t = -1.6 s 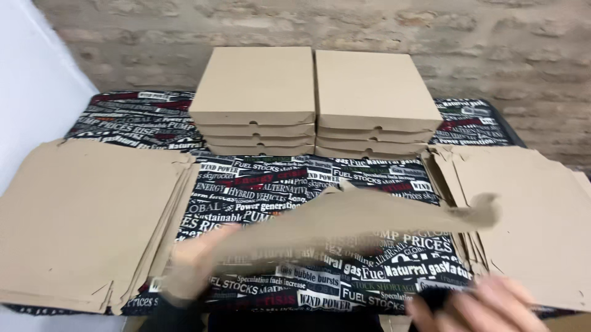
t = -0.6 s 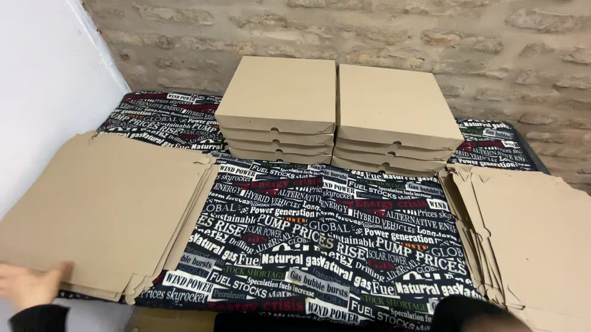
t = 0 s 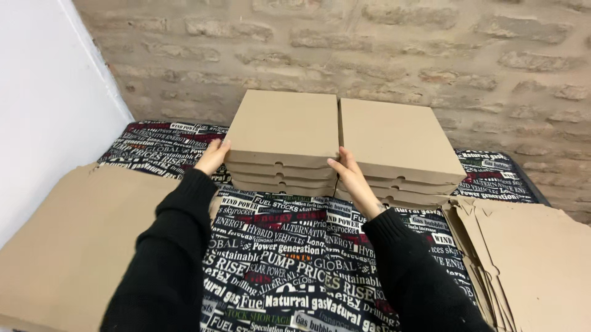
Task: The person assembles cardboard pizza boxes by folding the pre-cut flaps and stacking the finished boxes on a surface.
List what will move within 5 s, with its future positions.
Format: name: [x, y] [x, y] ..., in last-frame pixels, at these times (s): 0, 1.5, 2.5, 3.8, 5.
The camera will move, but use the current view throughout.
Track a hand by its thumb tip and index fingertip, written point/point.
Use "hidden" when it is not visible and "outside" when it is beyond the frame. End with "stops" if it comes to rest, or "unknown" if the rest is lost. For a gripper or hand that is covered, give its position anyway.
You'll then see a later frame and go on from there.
notched cardboard pizza box lid: [284, 126] [362, 248] [415, 262] [406, 279] [411, 277]
left hand: [233, 140]/[221, 140] [276, 287]/[271, 255] [315, 265]/[317, 270] outside outside/[325, 305]
right hand: [327, 160]/[341, 149] [436, 293]/[424, 279] [438, 326]/outside outside [387, 311]/[388, 306]

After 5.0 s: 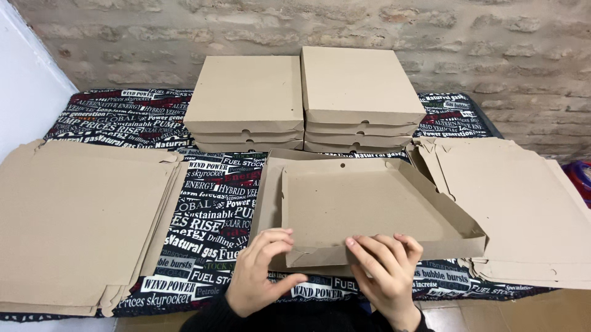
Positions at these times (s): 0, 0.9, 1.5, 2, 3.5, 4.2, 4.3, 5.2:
notched cardboard pizza box lid: [365, 210] [364, 212] [377, 240] [346, 226] [350, 217] [387, 228] [491, 223] [533, 213]
cardboard pizza box base: [272, 207] [272, 207] [272, 207] [272, 207] [272, 207] [272, 207] [272, 207] [323, 211]
left hand: [308, 280]/[291, 249] [303, 270]/[296, 268] [251, 237]/[255, 232] [293, 292]/[307, 285] [306, 290]/[296, 289] [310, 301]/[305, 292] [300, 289]/[297, 282] [259, 269]/[264, 267]
right hand: [350, 247]/[349, 241] [343, 261]/[338, 256] [474, 308]/[475, 311] [352, 278]/[365, 277] [379, 263]/[374, 264] [495, 269]/[477, 246] [538, 266]/[552, 253] [506, 261]/[536, 251]

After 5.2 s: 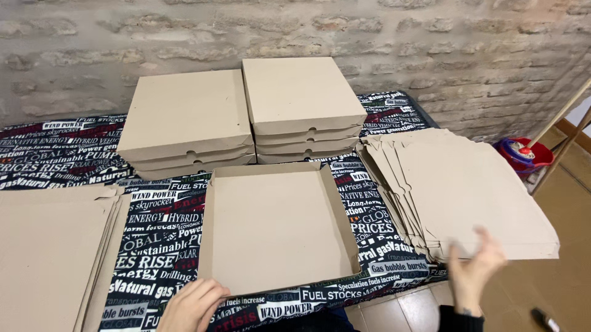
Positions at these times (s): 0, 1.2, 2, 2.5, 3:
cardboard pizza box base: [277, 227] [317, 231] [331, 245] [334, 270] [313, 239]
left hand: [222, 298]/[228, 295] [288, 307]/[277, 287] outside/[225, 318] [222, 265]/[213, 239] [217, 280]/[224, 266]
right hand: [454, 242]/[476, 228] [307, 288]/[304, 274] [392, 299]/[380, 280] [426, 260]/[411, 240] [425, 307]/[417, 284]

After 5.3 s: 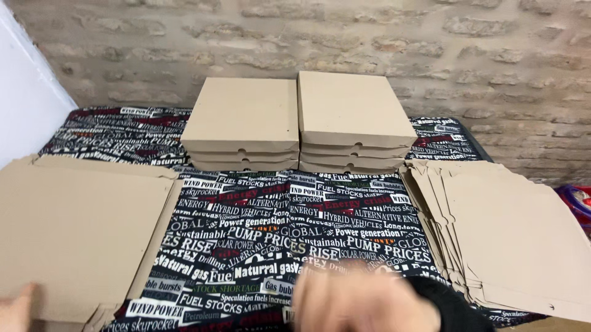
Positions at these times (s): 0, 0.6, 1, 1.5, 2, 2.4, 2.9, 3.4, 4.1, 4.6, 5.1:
cardboard pizza box base: [74, 240] [82, 228] stops
notched cardboard pizza box lid: [354, 105] [355, 106] [369, 127] [375, 169] [307, 237] [303, 226] [318, 247] [339, 220] [350, 227] [355, 226] [374, 238]
left hand: [40, 272]/[18, 275] [315, 132]/[298, 118] [315, 130]/[306, 131] [303, 200]/[293, 177] [244, 269]/[228, 242] [226, 259]/[224, 233] [229, 231]/[239, 214] [265, 248]/[254, 234] [279, 268]/[275, 259] [292, 275]/[293, 276] [290, 275]/[269, 224]
right hand: outside [425, 122]/[418, 129] [437, 139]/[431, 151] [426, 236]/[432, 203] [374, 272]/[378, 254] [379, 261]/[374, 241] [412, 251]/[412, 240] [404, 270]/[432, 287] [356, 266]/[352, 260] [327, 279]/[324, 266] [405, 328]/[390, 313]

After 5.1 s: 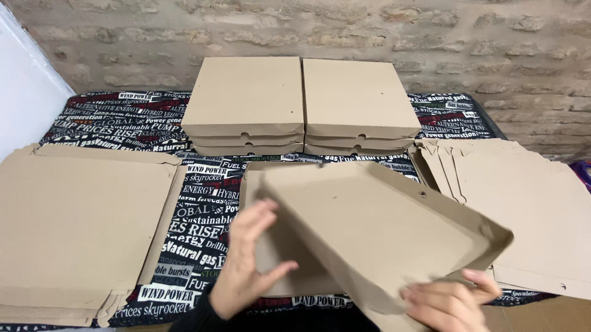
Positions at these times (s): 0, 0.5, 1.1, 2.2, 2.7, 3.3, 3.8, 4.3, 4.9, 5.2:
notched cardboard pizza box lid: [383, 231] [336, 207] [338, 211] [373, 232] [373, 240] [336, 222] [338, 223] [372, 239] [393, 239] [405, 235]
left hand: [296, 266]/[271, 216] [227, 233]/[223, 220] [299, 296]/[287, 274] [267, 257]/[265, 241] [244, 264]/[256, 252] [281, 287]/[288, 283] [312, 307]/[298, 302] [280, 271]/[294, 266] [280, 264]/[281, 263] [289, 261]/[298, 259]
right hand: [415, 320]/[399, 303] [432, 262]/[483, 260] [343, 268]/[336, 257] [424, 292]/[420, 287] [480, 290]/[474, 286] [342, 277]/[348, 272] [330, 284]/[319, 271] [411, 312]/[397, 296] [464, 319]/[466, 285] [405, 287]/[412, 284]

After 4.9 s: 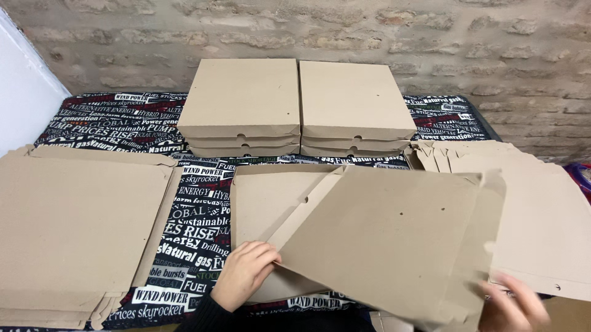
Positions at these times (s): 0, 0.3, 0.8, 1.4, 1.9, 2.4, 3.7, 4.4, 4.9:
notched cardboard pizza box lid: [388, 240] [399, 235] [386, 223] [401, 226] [573, 195] [537, 222] [526, 219] stops
cardboard pizza box base: [268, 210] [268, 210] [268, 210] [268, 210] [309, 229] [308, 229] [324, 233] [304, 222] [306, 221]
left hand: [276, 265]/[277, 263] [285, 261]/[294, 259] [315, 268]/[313, 261] [314, 293]/[314, 288] [259, 287]/[260, 281] [255, 297]/[254, 303] [276, 305]/[269, 300] [294, 311]/[303, 299] [309, 311]/[296, 298]
right hand: [458, 319]/[461, 286] [400, 287]/[407, 284] [386, 275]/[381, 267] [469, 285]/[438, 252] [567, 259]/outside [531, 272]/outside [326, 303]/[328, 300] [333, 291]/[326, 287] [307, 314]/[309, 310]

